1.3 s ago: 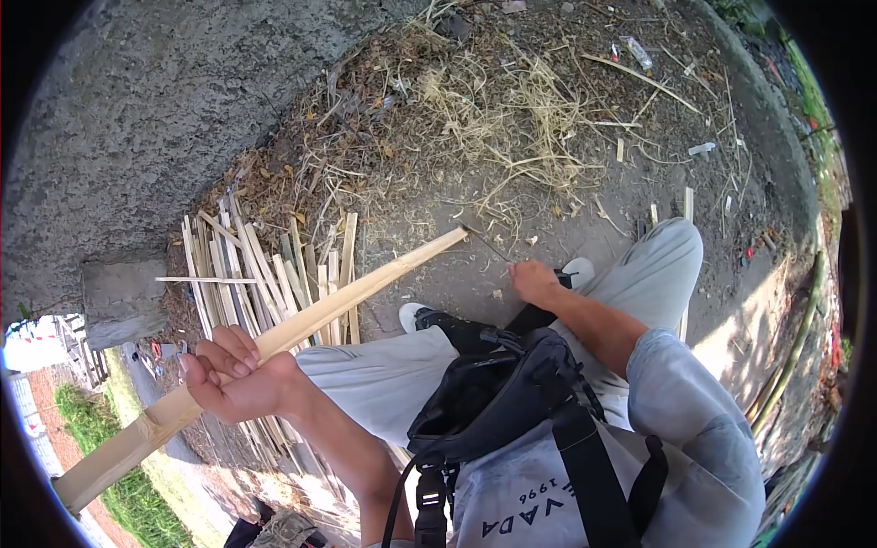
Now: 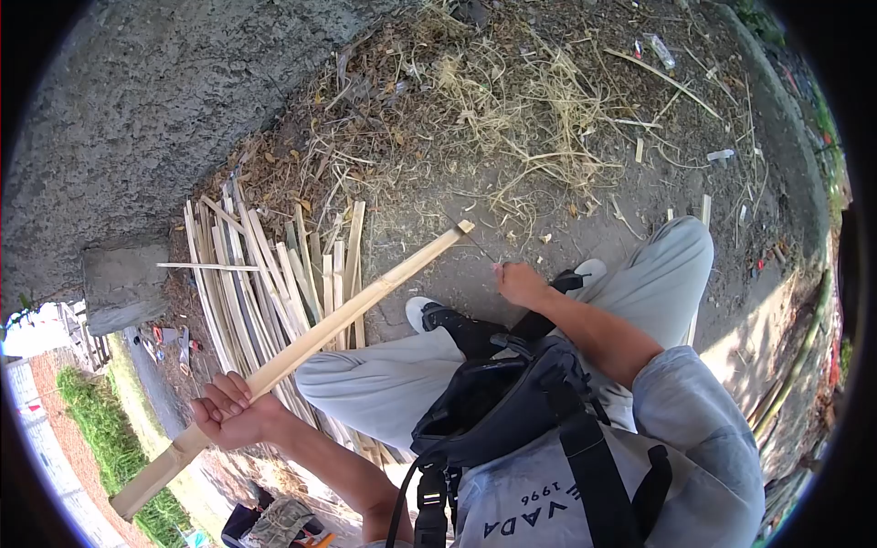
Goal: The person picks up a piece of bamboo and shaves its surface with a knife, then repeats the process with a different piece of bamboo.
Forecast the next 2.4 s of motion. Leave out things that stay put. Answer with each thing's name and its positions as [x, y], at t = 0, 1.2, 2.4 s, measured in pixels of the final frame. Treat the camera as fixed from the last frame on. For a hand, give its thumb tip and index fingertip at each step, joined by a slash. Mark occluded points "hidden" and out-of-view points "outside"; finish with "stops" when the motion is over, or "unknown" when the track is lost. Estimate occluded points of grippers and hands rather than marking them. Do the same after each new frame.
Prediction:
long split bamboo strip: [302, 351] [257, 319] [245, 297]
knife: [484, 252] [477, 245] [432, 247]
left hand: [190, 401]/[220, 422] [159, 336]/[180, 347] [123, 361]/[171, 302]
right hand: [494, 267]/[506, 279] [491, 260]/[500, 272] [450, 258]/[463, 275]

